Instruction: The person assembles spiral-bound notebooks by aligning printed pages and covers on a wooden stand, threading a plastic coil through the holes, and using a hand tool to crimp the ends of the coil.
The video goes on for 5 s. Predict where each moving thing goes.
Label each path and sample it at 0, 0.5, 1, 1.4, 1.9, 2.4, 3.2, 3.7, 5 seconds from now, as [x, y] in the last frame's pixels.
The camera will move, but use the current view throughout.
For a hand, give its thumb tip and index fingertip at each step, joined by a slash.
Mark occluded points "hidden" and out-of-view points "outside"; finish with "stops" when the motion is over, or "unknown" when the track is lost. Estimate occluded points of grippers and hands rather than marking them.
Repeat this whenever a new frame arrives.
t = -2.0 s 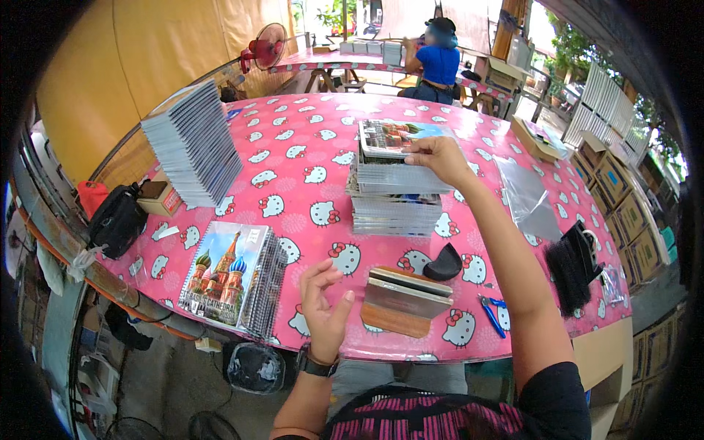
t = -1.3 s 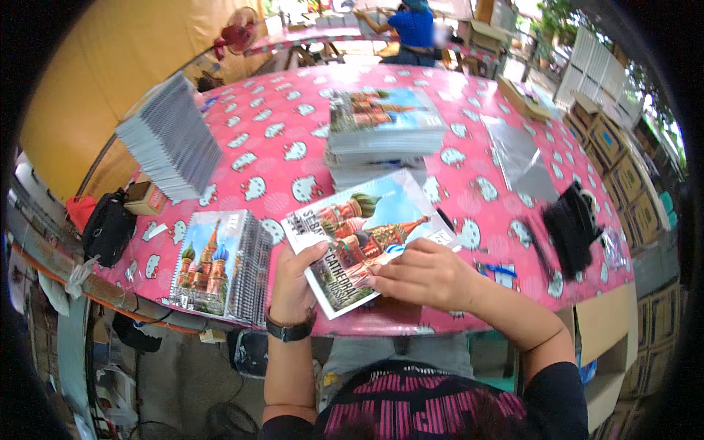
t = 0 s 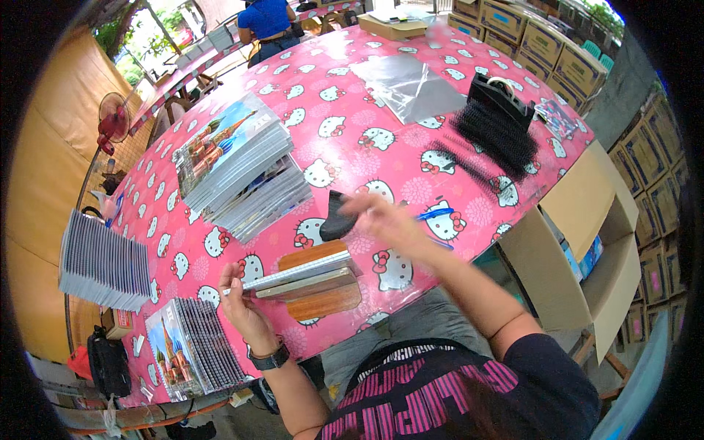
notebook with cathedral cover: [295, 274] [294, 273] [291, 270] [285, 274] [282, 275] [291, 274] [306, 276] [307, 276] [318, 269]
black curved rubber pad: [337, 218] [337, 218] [337, 218] [337, 218] [337, 218] [340, 218] [371, 233] [344, 251] [311, 249]
black plastic spiral coil: hidden [458, 158] [419, 189] [388, 235] [395, 246] [407, 271] [416, 268] [397, 271] [360, 261]
left hand: [233, 279]/[227, 264] [225, 284]/[215, 267] [361, 254]/[335, 237] [352, 264]/[345, 251] [347, 269]/[344, 257] [369, 272]/[358, 261] [337, 272]/[311, 253] [336, 276]/[297, 248] [281, 272]/[246, 257]
right hand: [359, 225]/[346, 205] [470, 161]/[472, 149] [418, 202]/[406, 186] [377, 245]/[362, 235] [377, 266]/[362, 252] [344, 232]/[330, 198] [415, 209]/[366, 229] [367, 239]/[348, 252] [317, 246]/[314, 246]

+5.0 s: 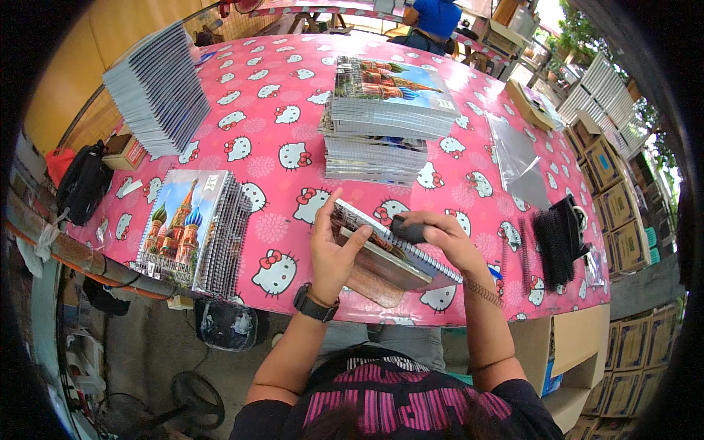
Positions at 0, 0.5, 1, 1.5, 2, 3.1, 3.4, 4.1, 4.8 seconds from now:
notebook with cathedral cover: [394, 249] [394, 249] [395, 248] [419, 262] [431, 279] [188, 225] [183, 218] stops
notebook with cathedral cover: [391, 85] [391, 85] [391, 85] [391, 85] [391, 85] [391, 85] [385, 84] [410, 224] [357, 237]
black curved rubber pad: [410, 230] [399, 222] [378, 207] [402, 219] stops
black plastic spiral coil: [440, 267] [425, 257] [409, 242] [427, 256] [442, 256] [220, 230] stops
left hand: [368, 229]/[340, 192] [351, 220]/[341, 194] [343, 216]/[339, 196] [381, 228]/[382, 212] [430, 257]/[433, 248] [226, 175]/[228, 168] [221, 166]/[217, 137] [340, 196]/[342, 180] [317, 197]/[320, 184]
right hand: [422, 231]/[406, 229] [412, 225]/[395, 219] [387, 209]/[380, 204] [427, 252]/[419, 218] [441, 266]/[449, 240] [475, 178]/[474, 171] [435, 105]/[437, 116] [446, 279]/[454, 262] [502, 238]/[507, 231]

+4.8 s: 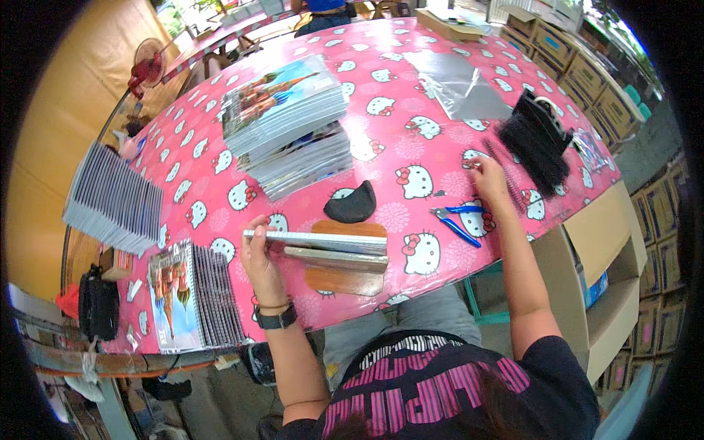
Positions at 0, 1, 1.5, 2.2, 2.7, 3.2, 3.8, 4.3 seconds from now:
notebook with cathedral cover: [317, 242] [310, 244] [301, 250] [301, 248] [321, 247] [323, 242] [342, 239] [356, 236]
black curved rubber pad: [352, 203] [352, 203] [352, 203] [366, 202] [403, 231] [375, 229] [359, 214] [350, 212]
black plastic spiral coil: [484, 170] [419, 239] [430, 260] [443, 266] [454, 271] [447, 247] [422, 237] [390, 232]
left hand: [259, 230]/[260, 215] [389, 251]/[376, 225] [386, 260]/[381, 245] [385, 253]/[380, 243] [350, 253]/[326, 228] [346, 248]/[316, 216] [319, 243]/[264, 224] [312, 238]/[276, 221]
right hand: [472, 167]/[473, 157] [404, 245]/[396, 237] [388, 222]/[377, 201] [369, 219]/[372, 190] [445, 233]/[403, 230] [394, 234]/[375, 223] [387, 213]/[360, 213] [395, 196]/[355, 205]

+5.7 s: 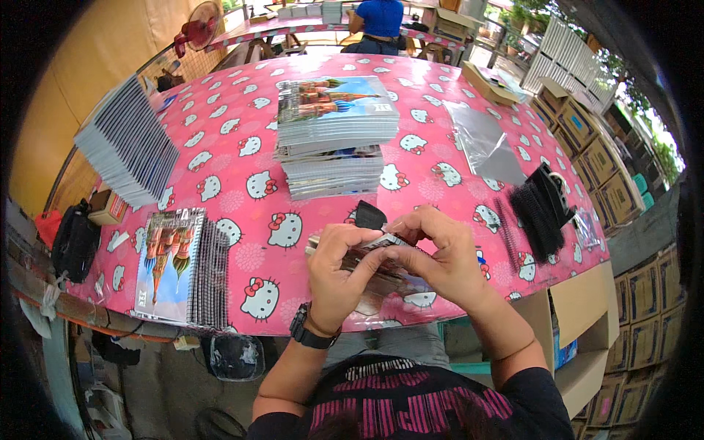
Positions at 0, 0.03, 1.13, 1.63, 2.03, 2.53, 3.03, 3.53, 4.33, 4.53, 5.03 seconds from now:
notebook with cathedral cover: [380, 258] [382, 259] [163, 263] stops
notebook with cathedral cover: [333, 99] [333, 99] [333, 99] [337, 97] [344, 89] [364, 226] [305, 247] [322, 249] [309, 247] [308, 248] [314, 248]
black plastic spiral coil: [384, 241] [386, 241] [195, 264] stops
black plastic spiral coil: hidden hidden hidden hidden hidden hidden hidden [508, 222] [417, 250] [419, 260] [424, 265]
left hand: [382, 251]/[373, 234] [384, 253]/[376, 236] [136, 304]/[123, 305] [155, 282]/[125, 279] [207, 266]/[174, 254] [300, 241]/[287, 212] [261, 247]/[247, 221] [298, 237]/[261, 210] [371, 261]/[376, 246] [373, 263]/[378, 251] [383, 266]/[386, 252]
right hand: [390, 256]/[392, 230] [392, 254]/[395, 231] [421, 120]/[421, 118] [387, 108]/[395, 113] [395, 98]/[403, 97] [412, 263]/[414, 242] [474, 226]/[477, 218] [514, 206]/[515, 198] [411, 254]/[402, 245] [412, 258]/[401, 250] [412, 264]/[401, 256]

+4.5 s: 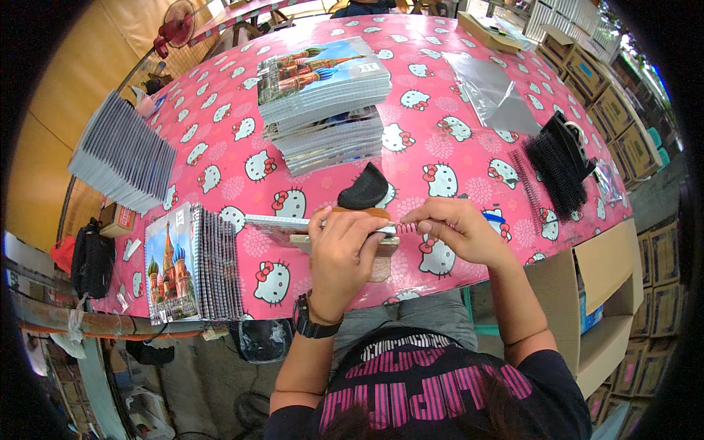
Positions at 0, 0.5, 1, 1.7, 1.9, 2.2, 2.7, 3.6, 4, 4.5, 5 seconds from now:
notebook with cathedral cover: [308, 227] [314, 226] [320, 225] [325, 224] [327, 228] [337, 227] [347, 224] [364, 226] [365, 227] [367, 229] [380, 231]
black curved rubber pad: [364, 188] [364, 188] [367, 193] [401, 196] [428, 210] [432, 209] [420, 214] [378, 195] [355, 194] [344, 184] [389, 192]
black plastic spiral coil: [429, 228] [435, 233] [434, 266] [447, 261] [451, 260] [455, 240] [433, 234] [404, 226] [390, 221] [380, 220] [386, 219]
left hand: [379, 235]/[382, 222] [390, 238]/[390, 223] [404, 248]/[401, 232] [401, 243]/[398, 234] [390, 245]/[372, 203] [362, 236]/[287, 194] [341, 227]/[269, 203] [316, 218]/[290, 194] [315, 218]/[293, 194] [317, 220]/[296, 197] [319, 215]/[313, 196]
right hand: [420, 226]/[408, 218] [420, 232]/[408, 225] [374, 209]/[368, 174] [407, 207]/[396, 195] [469, 207]/[421, 210] [440, 219]/[412, 212] [433, 220]/[403, 211] [399, 204]/[376, 197] [376, 198]/[360, 188] [350, 197]/[336, 188] [397, 209]/[388, 182]

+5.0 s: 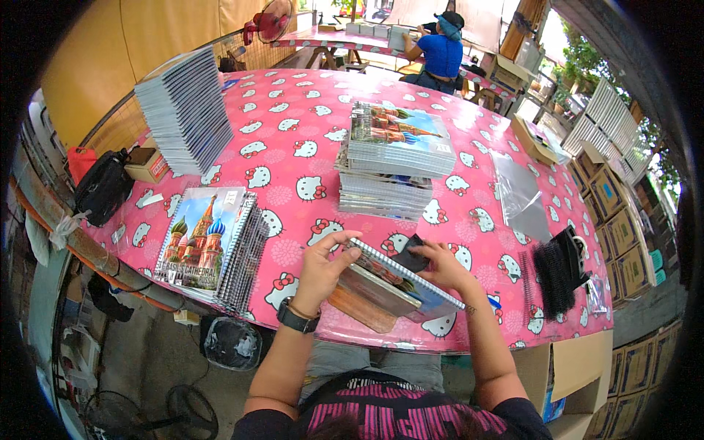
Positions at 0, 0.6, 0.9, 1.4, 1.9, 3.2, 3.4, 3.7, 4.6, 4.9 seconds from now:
notebook with cathedral cover: [403, 282] [420, 299] [424, 297] [419, 279] [200, 245] stops
notebook with cathedral cover: [400, 129] [400, 129] [400, 129] [400, 129] [400, 129] [394, 127] [400, 119] [403, 126] [361, 260] [334, 266]
black plastic spiral coil: [409, 274] [429, 283] [431, 279] [484, 288] [226, 252] stops
left hand: [358, 251]/[358, 234] [429, 293]/[424, 279] [428, 289]/[420, 278] [389, 269]/[368, 239] [186, 212]/[170, 198] [344, 280]/[342, 259] [333, 272]/[329, 252] [321, 223]/[295, 190] [313, 243]/[314, 225] [291, 242]/[300, 228]
right hand: [414, 270]/[413, 245] [431, 293]/[442, 256] [434, 286]/[439, 257] [488, 283]/[516, 220] [457, 206]/[457, 190] [436, 144]/[441, 151] [443, 137]/[454, 136] [453, 198]/[468, 186] [424, 309]/[426, 298] [516, 280]/[529, 274]

